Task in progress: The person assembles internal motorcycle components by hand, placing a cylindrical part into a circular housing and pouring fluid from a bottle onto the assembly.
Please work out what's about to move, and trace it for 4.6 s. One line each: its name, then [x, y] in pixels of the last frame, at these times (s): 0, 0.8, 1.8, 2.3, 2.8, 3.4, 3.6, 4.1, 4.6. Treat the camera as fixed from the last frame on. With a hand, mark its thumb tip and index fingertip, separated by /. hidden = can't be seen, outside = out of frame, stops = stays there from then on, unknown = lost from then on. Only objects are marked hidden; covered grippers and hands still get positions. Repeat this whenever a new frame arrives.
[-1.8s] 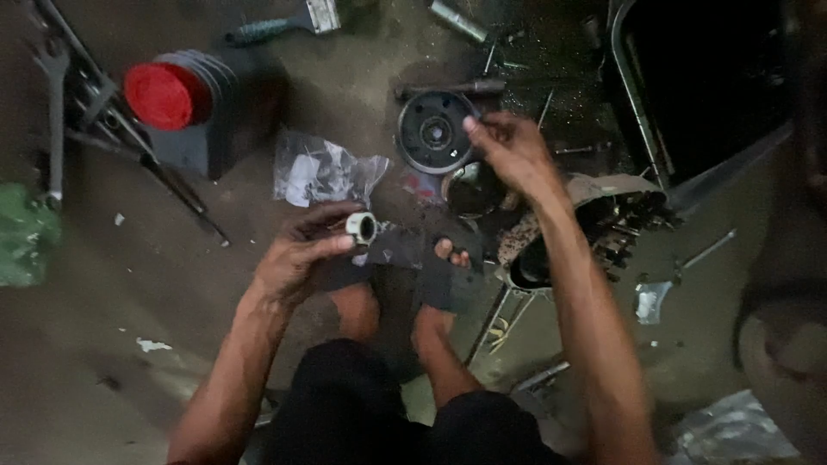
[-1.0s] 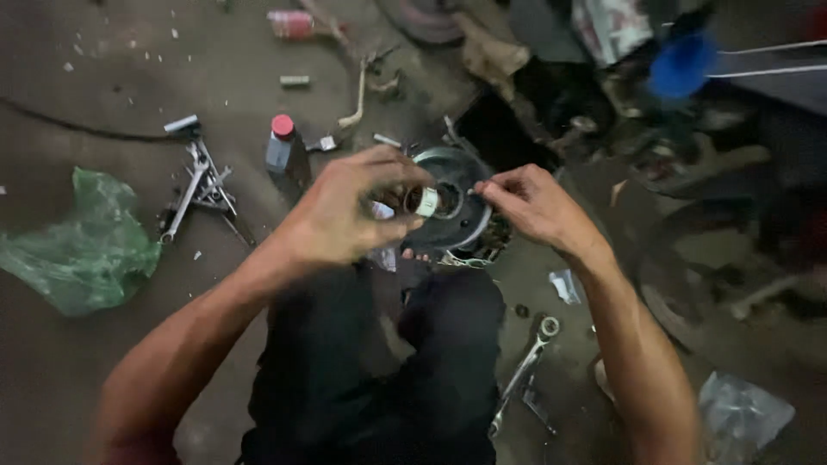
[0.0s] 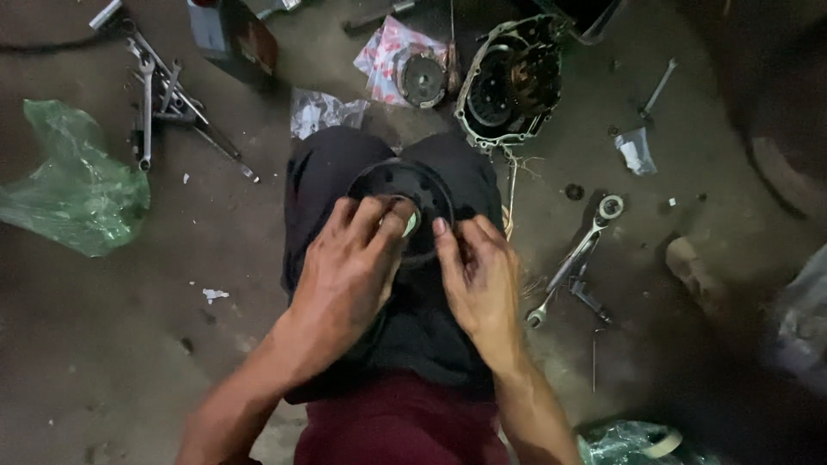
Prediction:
small white cylindrical hub: [407, 221] [370, 223] [389, 222] [372, 238] [401, 216] [401, 216] [401, 216] [409, 214] [402, 214]
left hand: [398, 238]/[409, 214] [371, 244]/[362, 210] [396, 238]/[382, 208] [381, 254]/[363, 224] [407, 232]/[400, 200] [402, 235]/[405, 206] [408, 231]/[404, 207] [411, 232]/[411, 201] [402, 238]/[402, 198]
right hand: [440, 223]/[454, 259] [444, 228]/[473, 267] [486, 226]/[479, 226] [416, 178]/[457, 194] [454, 199]/[474, 229] [551, 234]/[543, 226] [541, 243]/[545, 230] [506, 257]/[503, 242] [446, 228]/[445, 213]

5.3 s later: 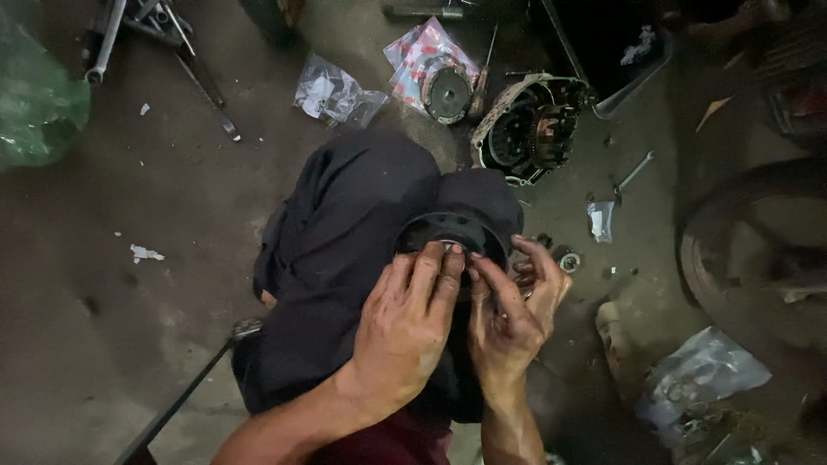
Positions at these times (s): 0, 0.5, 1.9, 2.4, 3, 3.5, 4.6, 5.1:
small white cylindrical hub: [451, 251] [451, 252] [449, 249] [448, 249] [443, 253] [439, 251] [436, 250] [434, 246]
left hand: [450, 280]/[458, 246] [445, 280]/[457, 246] [444, 277]/[457, 245] [446, 276]/[456, 243] [440, 273]/[440, 254] [442, 274]/[447, 253] [434, 270]/[437, 269] [433, 265]/[435, 249]
right hand: [479, 266]/[475, 256] [483, 268]/[480, 250] [479, 259]/[470, 244] [476, 257]/[470, 244] [464, 260]/[460, 249] [464, 258]/[459, 249] [457, 249]/[455, 247] [451, 253]/[451, 247]

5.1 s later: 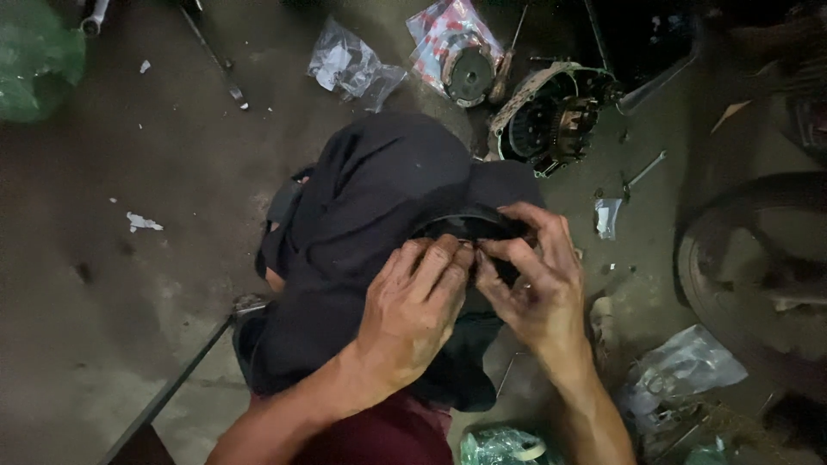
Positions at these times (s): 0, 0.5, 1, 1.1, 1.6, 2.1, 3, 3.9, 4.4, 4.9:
left hand: [463, 267]/[468, 251] [465, 266]/[468, 253] [462, 265]/[464, 260] [464, 266]/[469, 250] [468, 257]/[469, 243] [465, 259]/[466, 243] [464, 261]/[466, 245] [469, 266]/[465, 248] [482, 270]/[470, 252] [469, 276]/[475, 252]

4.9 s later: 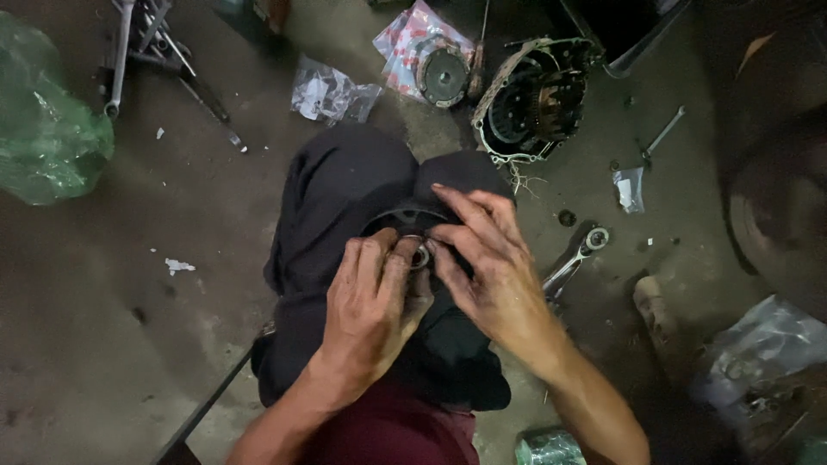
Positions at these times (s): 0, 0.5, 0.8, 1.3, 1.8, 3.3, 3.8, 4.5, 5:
round dark metal clutch housing: [411, 251] [409, 240] [409, 240] [409, 240] [409, 240] [415, 241] [417, 236] stops
small white cylindrical hub: [415, 253] [410, 245] [410, 245] [410, 245] [410, 245] [413, 244] [407, 240] stops
left hand: [418, 267]/[413, 242] [390, 286]/[364, 253] [348, 235]/[343, 229] [431, 244]/[468, 212] unknown
right hand: [432, 252]/[431, 234] [444, 236]/[448, 193] [449, 244]/[442, 216] [544, 240]/[539, 234] [574, 208]/[561, 202] [430, 243]/[431, 232] [423, 242]/[418, 231] [427, 237]/[418, 220] [420, 233]/[411, 220]

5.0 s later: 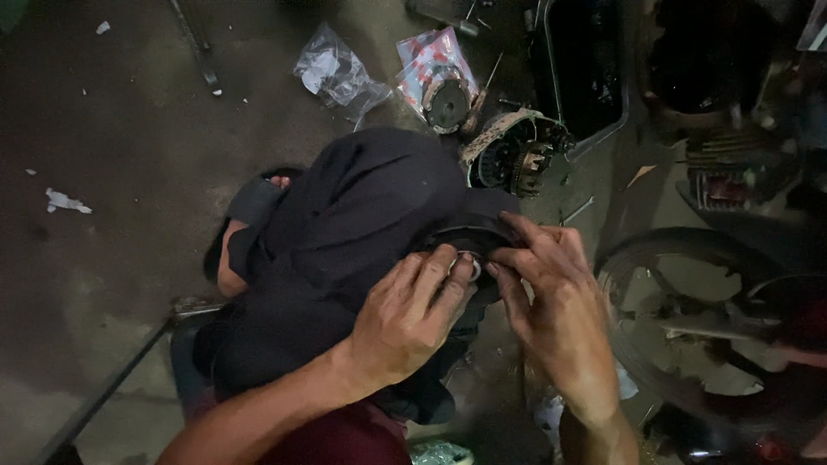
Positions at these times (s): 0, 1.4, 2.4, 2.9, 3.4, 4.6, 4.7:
round dark metal clutch housing: [467, 262] [459, 261] [460, 265] [445, 264] [382, 266] [487, 270] [485, 270]
small white cylindrical hub: [465, 266] [461, 264] [461, 268] [452, 268] [393, 272] [488, 270] [486, 270]
left hand: [469, 282]/[470, 262] [463, 257]/[458, 260] [470, 272]/[459, 259] [464, 284]/[452, 260] [394, 312]/[392, 262] [457, 262]/[545, 267] [465, 257]/[561, 292]
right hand: [496, 270]/[489, 256] [475, 269]/[483, 257] [489, 270]/[480, 256] [547, 297]/[541, 277] [514, 256]/[512, 254] [549, 282]/[552, 276] [556, 295]/[558, 289]

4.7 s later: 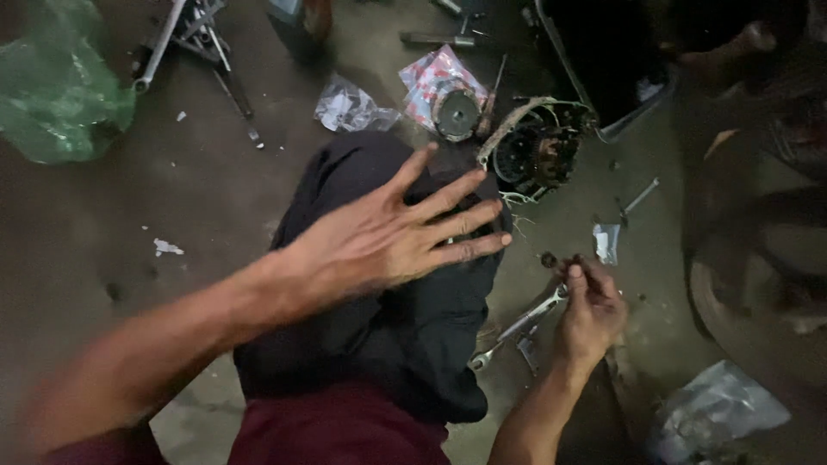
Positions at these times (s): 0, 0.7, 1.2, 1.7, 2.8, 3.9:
small white cylindrical hub: [438, 234] [435, 241] [431, 246] stops
left hand: [418, 226]/[507, 241] [445, 277]/[443, 206] [437, 284]/[432, 228] [434, 261]/[417, 233] [433, 260]/[420, 237] [436, 262]/[423, 239]
right hand: [572, 272]/[577, 266] [491, 258]/[498, 245] [467, 253]/[463, 239] [453, 248]/[451, 234] [449, 245]/[444, 239] [459, 247]/[449, 239]

